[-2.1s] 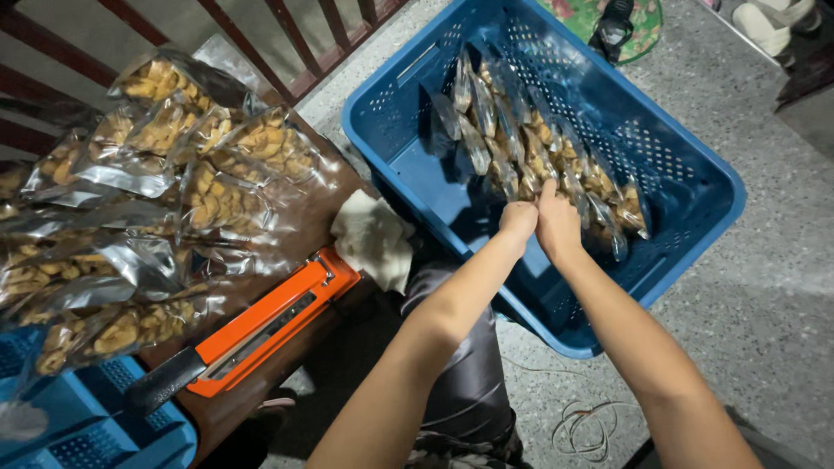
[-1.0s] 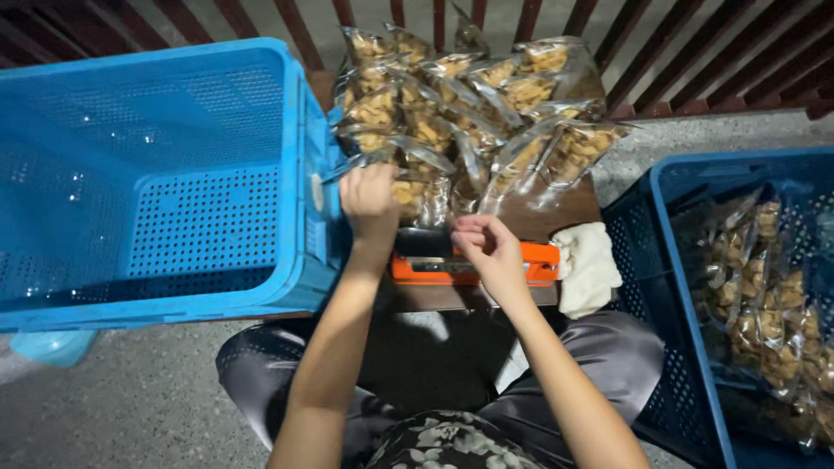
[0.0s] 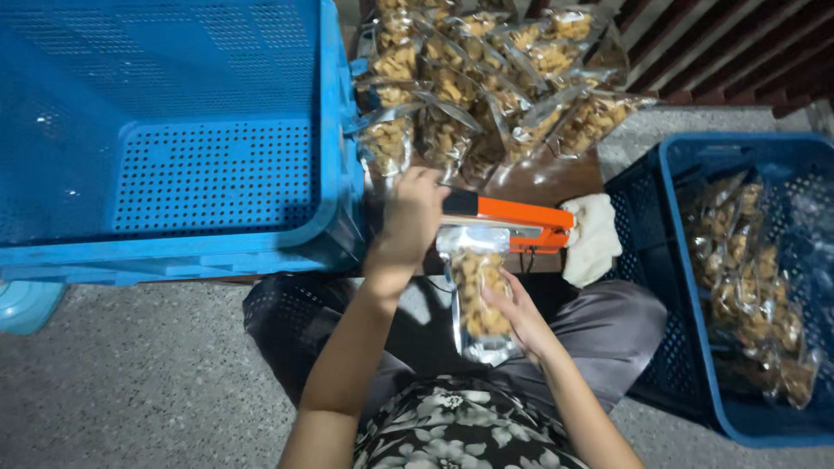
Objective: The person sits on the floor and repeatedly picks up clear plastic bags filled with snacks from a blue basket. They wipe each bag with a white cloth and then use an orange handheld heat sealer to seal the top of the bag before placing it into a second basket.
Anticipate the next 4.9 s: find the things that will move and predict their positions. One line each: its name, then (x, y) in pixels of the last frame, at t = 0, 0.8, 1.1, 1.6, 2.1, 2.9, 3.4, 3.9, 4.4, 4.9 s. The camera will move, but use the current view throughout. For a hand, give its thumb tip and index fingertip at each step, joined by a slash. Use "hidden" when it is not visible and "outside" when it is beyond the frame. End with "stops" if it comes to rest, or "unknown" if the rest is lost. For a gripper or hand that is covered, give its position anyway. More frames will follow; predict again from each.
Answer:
clear snack bag: (480, 294) (484, 278) (483, 278) (482, 278) (483, 280) (483, 279) (487, 290) (500, 300) (529, 294) (757, 332)
orange heat sealer: (493, 218) (485, 219) (484, 220) (482, 220) (484, 221) (485, 222) (484, 215) (487, 212) (476, 227) (476, 227)
left hand: (445, 191)/(441, 178) (423, 199)/(417, 187) (419, 203)/(413, 191) (417, 205)/(412, 194) (420, 205)/(414, 194) (421, 203)/(415, 192) (429, 196)/(426, 179) (452, 226)/(451, 210) (525, 239)/(539, 237) (805, 302)/outside
right hand: (488, 291)/(495, 271) (486, 272)/(498, 252) (483, 271)/(494, 252) (481, 274)/(493, 254) (483, 273)/(495, 254) (485, 275)/(496, 256) (495, 287)/(499, 265) (513, 306)/(515, 270) (562, 311)/(578, 267) (832, 372)/outside

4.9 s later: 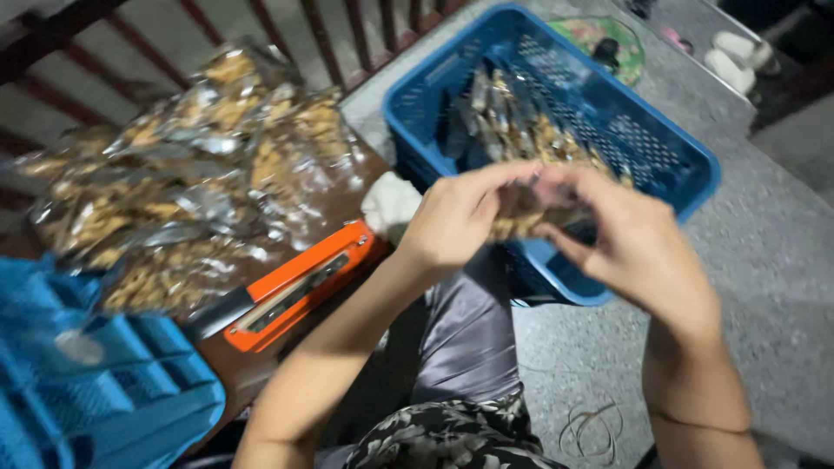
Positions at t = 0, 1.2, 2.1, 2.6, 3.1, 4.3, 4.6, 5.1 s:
clear snack bag: (528, 208) (544, 215) hidden hidden hidden hidden hidden hidden
clear snack bag: hidden hidden (241, 226) (231, 237) (333, 305) (339, 338) stops
left hand: (493, 192)/(524, 166) (545, 252)/(547, 225) (214, 259)/(205, 250) (168, 262)/(78, 243) (173, 304)/(174, 294) (225, 328)/(211, 321) stops
right hand: (540, 236)/(544, 171) (556, 214)/(559, 184) (241, 260)/(232, 228) (241, 234)/(219, 227) (328, 364)/(330, 275) (319, 354)/(320, 324) stops

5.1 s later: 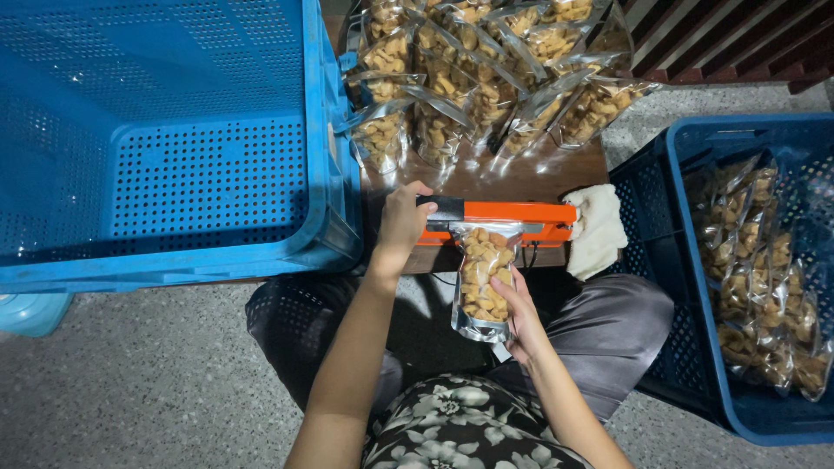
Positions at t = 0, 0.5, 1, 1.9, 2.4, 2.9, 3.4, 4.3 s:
clear snack bag: (485, 280) (484, 280) (487, 280) (609, 321) outside (758, 366) (747, 367) (745, 350)
orange heat sealer: (487, 218) (487, 218) (486, 218) (442, 192) stops
left hand: (435, 203)/(427, 190) (434, 204)/(427, 190) (435, 205)/(429, 191) (601, 243)/(602, 244) outside (750, 354)/(746, 352) (761, 343)/(739, 334) (756, 344)/(740, 323)
right hand: (497, 283)/(500, 260) (497, 283)/(498, 260) (500, 283)/(502, 262) (623, 356)/(630, 307) outside (795, 382)/(831, 374) (773, 383)/(798, 381) (755, 342)/(777, 341)

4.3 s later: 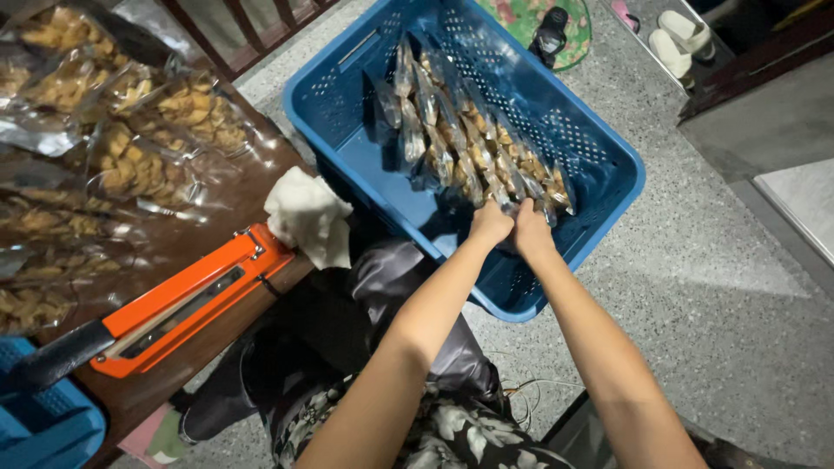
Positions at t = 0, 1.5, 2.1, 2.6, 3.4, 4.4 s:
stack of empty light blue baskets: (42, 417) outside outside outside outside outside
left hand: (512, 214)/(498, 202) outside outside outside outside outside
right hand: (510, 215)/(523, 201) outside outside outside outside outside

